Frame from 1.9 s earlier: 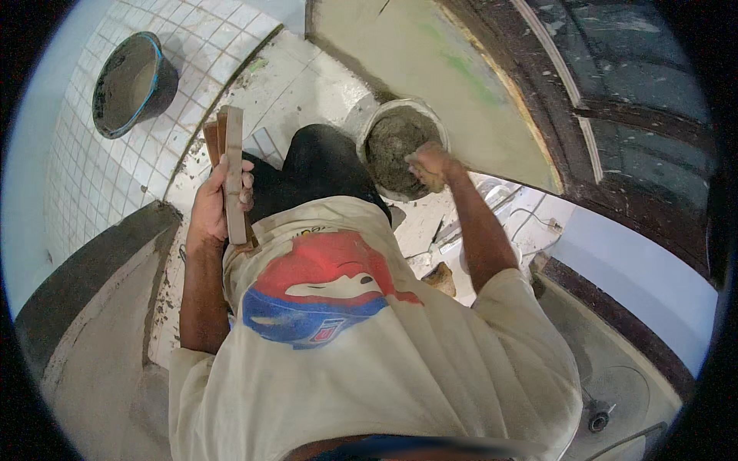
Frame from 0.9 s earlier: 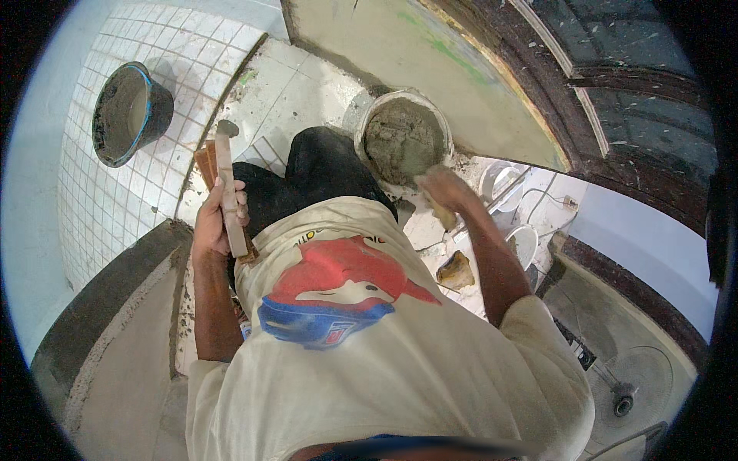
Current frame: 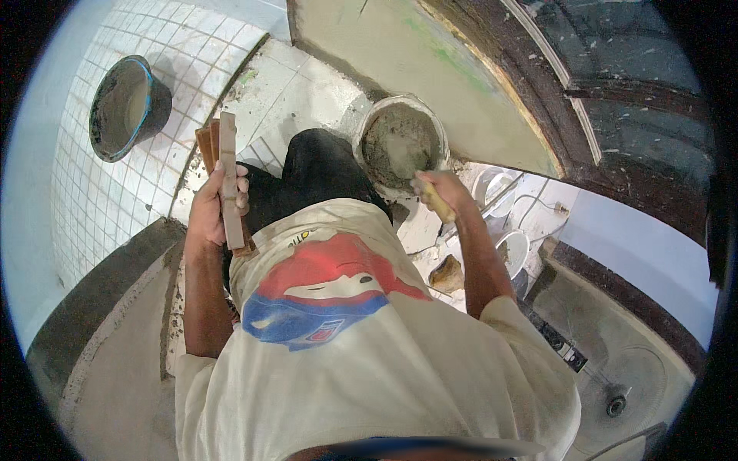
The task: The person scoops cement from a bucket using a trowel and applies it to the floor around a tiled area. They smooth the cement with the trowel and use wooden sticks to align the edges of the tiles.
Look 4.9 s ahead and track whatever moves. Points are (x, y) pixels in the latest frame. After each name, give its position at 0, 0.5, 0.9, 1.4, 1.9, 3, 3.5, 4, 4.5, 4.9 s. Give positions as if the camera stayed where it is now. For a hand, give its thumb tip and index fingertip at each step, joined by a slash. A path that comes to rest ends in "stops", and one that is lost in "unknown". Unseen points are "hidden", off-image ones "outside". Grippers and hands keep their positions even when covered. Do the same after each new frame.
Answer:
wooden-handled trowel: (417, 176) (412, 174) (398, 166) (413, 172) (268, 82) (287, 73) (278, 69) (276, 68) (274, 100) (248, 110)
left hand: (216, 164)/(241, 172) (213, 170)/(236, 177) (214, 173)/(236, 180) (215, 175)/(236, 180) (212, 180)/(232, 183) stops
right hand: (418, 170)/(414, 182) (414, 185)/(421, 182) (396, 163)/(387, 173) (415, 175)/(402, 178) (267, 86)/(267, 90) (281, 81)/(288, 85) (278, 64)/(275, 76) (275, 63)/(269, 75) (275, 95)/(269, 105) (251, 105)/(245, 117)

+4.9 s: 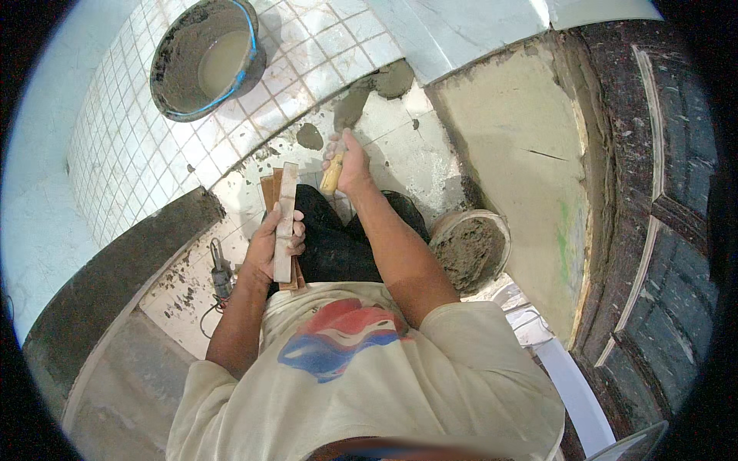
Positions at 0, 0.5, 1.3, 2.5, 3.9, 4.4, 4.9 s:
wooden-handled trowel: (344, 136) (369, 135) (371, 130) (460, 269) (489, 261) (356, 129) (371, 142)
bundle of narrow brown and beige strips: (284, 224) (284, 225) (285, 226) (282, 217) (262, 265) (256, 269) (260, 272)
left hand: (276, 205)/(300, 217) (277, 205)/(299, 217) (277, 205)/(300, 217) (275, 194)/(297, 206) (257, 249)/(268, 250) (252, 255)/(262, 255) (253, 258)/(264, 258)
right hand: (349, 133)/(337, 141) (371, 131)/(364, 142) (367, 125)/(368, 137) (462, 287)/(464, 285) (488, 275)/(486, 277) (372, 147)/(373, 133) (376, 152)/(382, 143)

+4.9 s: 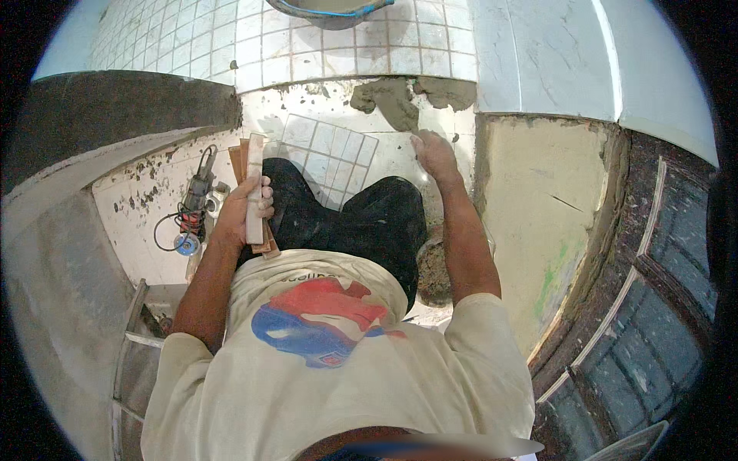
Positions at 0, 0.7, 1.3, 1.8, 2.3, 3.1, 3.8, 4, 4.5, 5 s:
wooden-handled trowel: (412, 130) (409, 134) (420, 136) (433, 136) (393, 114) (381, 111) (473, 296) (466, 278) (443, 274) (464, 285)
left hand: (255, 174)/(265, 180) (249, 172)/(261, 181) (246, 171)/(259, 178) (245, 170)/(258, 176) (245, 168)/(258, 175) (240, 167)/(252, 175) (243, 160)/(254, 169) stops
right hand: (412, 140)/(419, 136) (409, 134)/(405, 145) (420, 145)/(420, 147) (425, 143)/(427, 147) (393, 111)/(385, 120) (374, 107)/(369, 114) (465, 299)/(475, 292) (450, 293)/(454, 293) (434, 284)/(438, 284) (459, 288)/(464, 290)

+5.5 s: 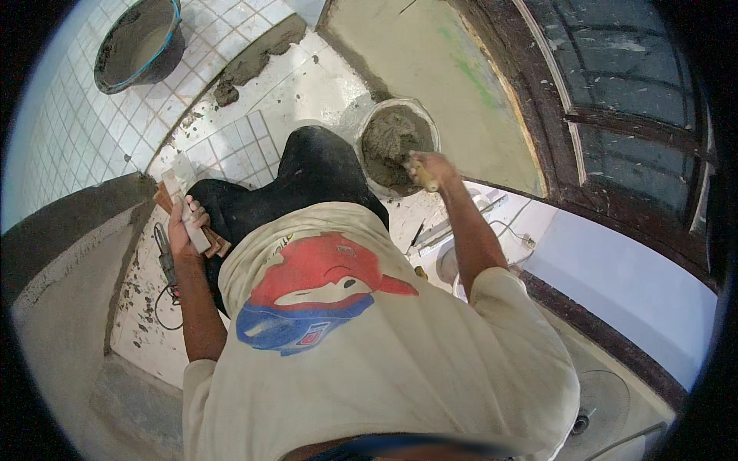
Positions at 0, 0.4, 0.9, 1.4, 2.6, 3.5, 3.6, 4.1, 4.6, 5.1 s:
wooden-handled trowel: (409, 160) (399, 162) (412, 170) (250, 82) (265, 92) (238, 125) (235, 128) (229, 140) (243, 102) (230, 88)
right hand: (414, 151)/(410, 158) (405, 157)/(393, 164) (419, 170)/(408, 175) (260, 91)/(258, 83) (270, 91)/(284, 98) (238, 125)/(245, 134) (234, 128)/(240, 138) (224, 142)/(234, 148) (241, 103)/(257, 106) (224, 94)/(240, 85)

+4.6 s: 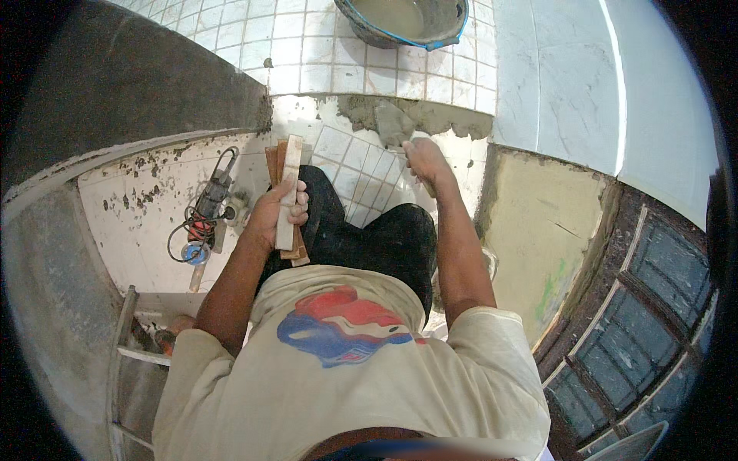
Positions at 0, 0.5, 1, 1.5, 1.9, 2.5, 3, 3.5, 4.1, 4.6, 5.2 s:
wooden-handled trowel: (404, 142) (410, 124) (441, 128) (450, 131) (439, 152) (412, 137) (338, 147) (391, 135) (496, 280) (468, 313) hidden
bundle of narrow brown and beige strips: (287, 196) (289, 196) (287, 197) (288, 195) (288, 197) (283, 198) (267, 223) (271, 217) (280, 211) (132, 175) (194, 326)
loose white grid-patterned tile: (355, 172) (355, 172) (355, 172) (355, 172) (355, 172) (355, 172) (355, 172) (355, 172) (355, 172) (355, 172) (337, 200)
left hand: (289, 178)/(302, 186) (290, 178)/(302, 187) (288, 178)/(301, 187) (288, 176)/(301, 187) (287, 177)/(301, 186) (282, 178)/(295, 188) (266, 204)/(280, 213) (270, 197)/(283, 206) (285, 193)/(297, 203) (193, 210)/(179, 203) (244, 324)/(234, 321)
right hand: (402, 142)/(408, 155) (403, 124)/(416, 130) (441, 128)/(453, 140) (453, 132)/(459, 144) (442, 147)/(434, 156) (410, 133)/(401, 140) (336, 147)/(338, 150) (390, 139)/(400, 139) (492, 290)/(496, 292) (441, 212)/(450, 201) (342, 182)/(344, 164)

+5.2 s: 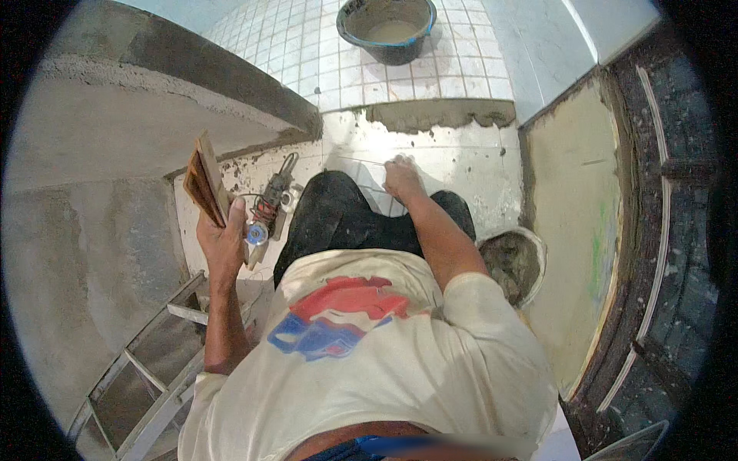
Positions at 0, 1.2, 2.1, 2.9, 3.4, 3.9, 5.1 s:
wooden-handled trowel: hidden (522, 296) (520, 288) (492, 255) (374, 117) (371, 139) (374, 128)
bundle of narrow brown and beige strips: (208, 181) (321, 180) (326, 183) (322, 198) (315, 200) stops
left hand: (240, 197)/(237, 200) (336, 179)/(330, 186) (343, 181)/(336, 189) (322, 174)/(337, 193) (311, 179)/(327, 192) stops
right hand: (389, 180)/(391, 165) (522, 308)/(527, 308) (522, 296)/(527, 295) (503, 269)/(498, 281) (390, 136)/(396, 129) (375, 147)/(388, 151) (374, 141)/(388, 147)

